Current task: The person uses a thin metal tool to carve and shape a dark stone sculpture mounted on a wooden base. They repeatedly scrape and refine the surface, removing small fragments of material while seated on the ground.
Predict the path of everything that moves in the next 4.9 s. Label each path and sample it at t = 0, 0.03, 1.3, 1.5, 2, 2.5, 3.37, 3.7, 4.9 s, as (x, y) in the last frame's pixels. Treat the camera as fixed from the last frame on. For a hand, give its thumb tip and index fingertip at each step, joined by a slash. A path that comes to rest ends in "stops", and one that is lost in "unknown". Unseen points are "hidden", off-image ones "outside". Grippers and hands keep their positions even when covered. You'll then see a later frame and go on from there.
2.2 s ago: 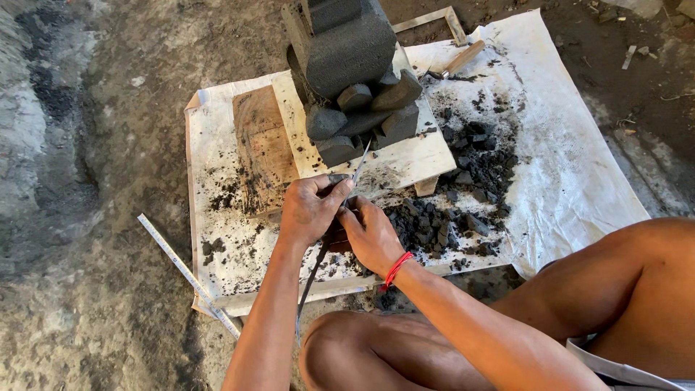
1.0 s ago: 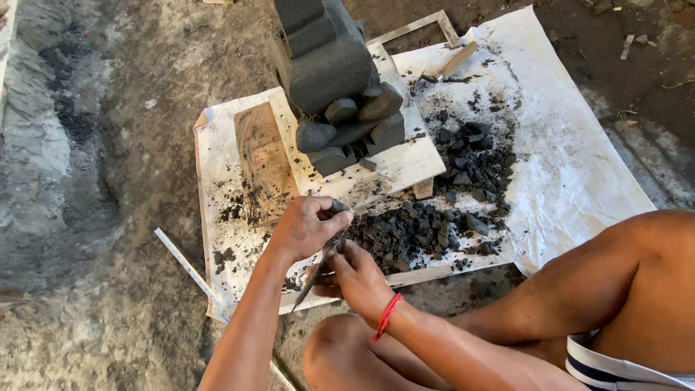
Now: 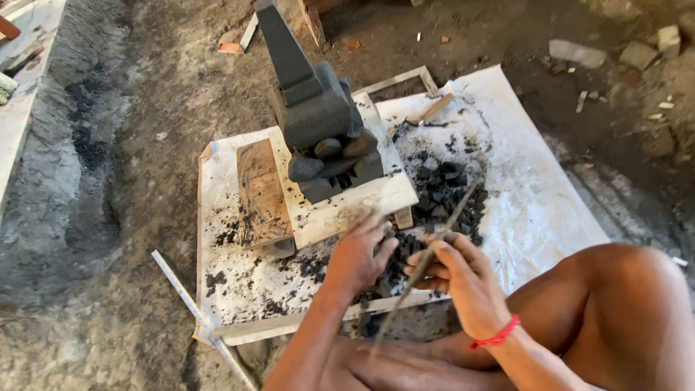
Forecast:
thin metal carving tool: (427, 261) (432, 264) (382, 266) (377, 262) (369, 263) (397, 300) (370, 265) (370, 266) (443, 261)
left hand: (392, 238)/(386, 224) (398, 238)/(391, 229) (354, 215)/(358, 222) (351, 219)/(350, 219) (345, 222)/(343, 220) (355, 217)/(345, 245) (345, 218)/(348, 226) (348, 215)/(347, 222) (354, 226)/(363, 228)
right hand: (439, 245)/(425, 245) (448, 242)/(433, 242) (378, 255)/(371, 249) (370, 242)/(362, 235) (362, 243)/(357, 235) (384, 294)/(385, 295) (365, 246)/(360, 240) (368, 246)/(364, 242) (424, 263)/(420, 250)

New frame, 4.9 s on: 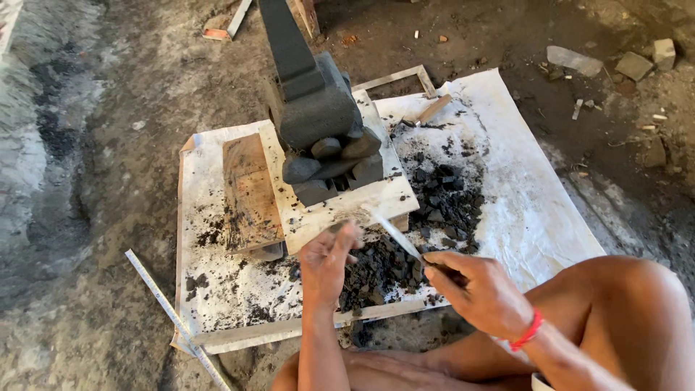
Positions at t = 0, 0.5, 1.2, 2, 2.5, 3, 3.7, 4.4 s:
thin metal carving tool: (445, 274) (479, 148) (492, 159) (427, 239) (419, 241) (459, 271) (451, 154) (451, 145)
small gray oval piece: (338, 228) (347, 230) (336, 231) (326, 228) (327, 225) (352, 229) (336, 225) (340, 223)
left hand: (352, 233)/(360, 235) (347, 228)/(357, 228) (322, 224)/(349, 231) (306, 229)/(336, 232) (306, 225)/(337, 226) (350, 226)/(366, 234) (327, 223)/(348, 226) (329, 219)/(346, 219)
right hand: (426, 275)/(421, 261) (454, 160)/(448, 158) (466, 169)/(454, 167) (420, 210)/(410, 203) (413, 219)/(402, 214) (449, 247)/(443, 240) (445, 160)/(439, 155) (434, 152)/(433, 154)

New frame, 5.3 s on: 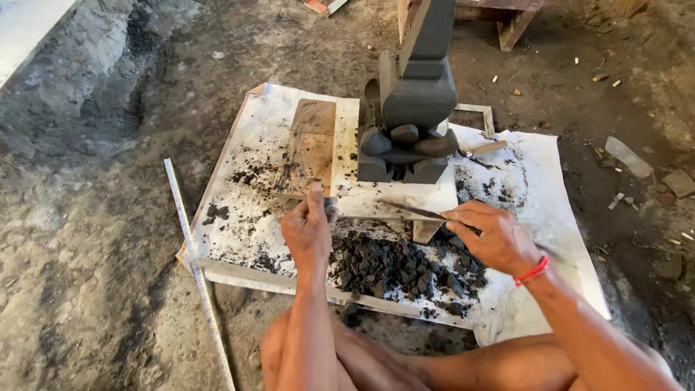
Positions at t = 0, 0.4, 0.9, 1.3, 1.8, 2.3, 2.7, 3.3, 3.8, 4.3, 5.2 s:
thin metal carving tool: (462, 224) (435, 236) (302, 179) (315, 168) (316, 169) (315, 177) (307, 180) (310, 175) (312, 177) (311, 208) (385, 298)
left hand: (321, 190)/(338, 207) (415, 258)/(432, 235) (325, 186)/(326, 186) (336, 169)/(330, 169) (337, 172)/(325, 174) (339, 180)/(329, 177) (333, 190)/(329, 185) (335, 190)/(329, 178) (337, 185)/(332, 181) (333, 219)/(334, 212) (261, 212)/(281, 205)
right hand: (447, 224)/(446, 227) (432, 246)/(429, 247) (486, 292)/(479, 288) (495, 300)/(488, 299) (497, 300)/(489, 300) (493, 300)/(486, 300) (493, 302)/(486, 302) (492, 302)/(485, 305) (491, 304)/(483, 304) (490, 306)/(482, 305) (371, 298)/(376, 267)

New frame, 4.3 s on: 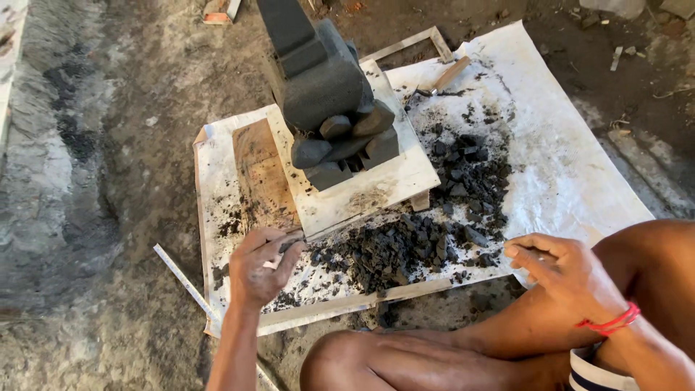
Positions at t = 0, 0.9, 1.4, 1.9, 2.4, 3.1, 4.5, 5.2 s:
thin metal carving tool: (277, 248) (385, 310) (341, 251) (328, 249) (319, 277) (551, 237) (459, 182) (474, 174)
left hand: (305, 246)/(303, 239) (230, 277)/(248, 258) (230, 275)/(254, 254) (232, 274)/(255, 254) (228, 280)/(257, 254) (298, 236)/(306, 245) (307, 230)/(320, 228) (325, 236)/(336, 232)
right hand: (508, 254)/(500, 254) (369, 319)/(364, 279) (327, 247)/(330, 224) (316, 255)/(316, 238) (314, 285)/(311, 279) (518, 206)/(509, 207) (437, 184)/(440, 181) (449, 173)/(451, 169)

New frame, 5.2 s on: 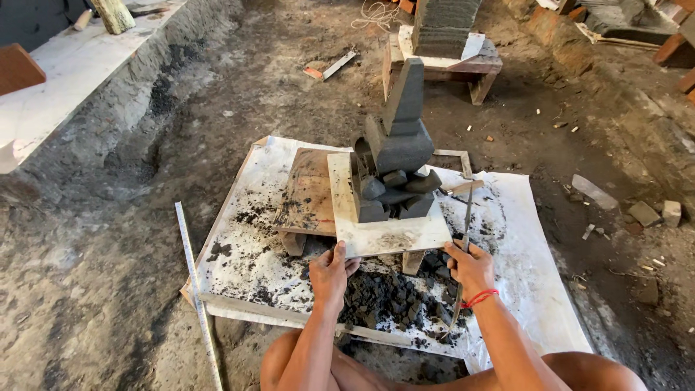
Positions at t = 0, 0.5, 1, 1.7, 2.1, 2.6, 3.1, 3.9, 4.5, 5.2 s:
thin metal carving tool: (464, 252) (464, 247) (464, 245) (463, 241) (464, 235) (471, 227) (475, 217) (470, 185) (453, 170) (465, 161)
dark stone sculpture: (396, 154) (397, 150) (396, 153) (388, 156) (385, 155) (386, 157) (390, 154) (390, 150) (382, 152) (383, 147)
white square tile: (388, 212) (388, 207) (388, 214) (382, 214) (382, 212) (384, 214) (390, 211) (388, 201) (383, 198) (378, 196)
small gray oval piece: hidden hidden hidden (326, 157) (317, 159) (312, 172) (313, 176) (309, 195) (303, 213) (307, 221)
left hand: (343, 242)/(347, 247) (318, 179)/(320, 172) (339, 153)/(334, 159) (331, 157)/(323, 163) (324, 161)/(317, 162) (321, 173)/(311, 173) (321, 177)/(312, 184) (323, 193)/(311, 204) (318, 214)/(305, 230) (322, 220)/(310, 225)
right hand: (447, 243)/(448, 243) (447, 242)/(447, 239) (448, 239)/(448, 237) (447, 234)/(447, 228) (448, 226)/(448, 223) (458, 217)/(456, 217) (462, 206)/(461, 206) (456, 178)/(456, 181) (439, 164)/(439, 165) (451, 152)/(450, 155)

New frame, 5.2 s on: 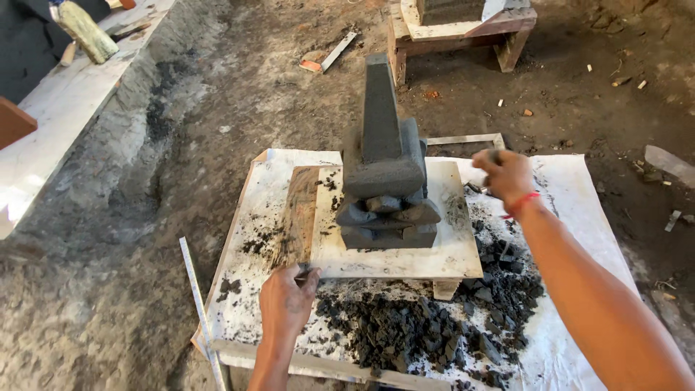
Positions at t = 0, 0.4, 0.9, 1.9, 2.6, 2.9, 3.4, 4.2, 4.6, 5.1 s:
thin metal carving tool: (496, 168) (570, 323) (541, 198) (469, 146) (466, 149) (466, 151) (462, 151) (470, 148) (469, 149) (465, 150)
small gray oval piece: (303, 270) (428, 275) (399, 275) (436, 292) stops
left hand: (320, 270)/(308, 273) (442, 307)/(446, 289) (402, 275)/(413, 290) (445, 300)/(449, 306) (444, 300)/(452, 302) stops
right hand: (477, 159)/(475, 161) (540, 315)/(514, 297) (502, 212)/(494, 196) (445, 147)/(448, 152) (448, 155)/(450, 155) (448, 160)/(451, 152) (445, 160)/(446, 156) (457, 151)/(461, 156) (454, 156)/(458, 155) (451, 158)/(459, 157)

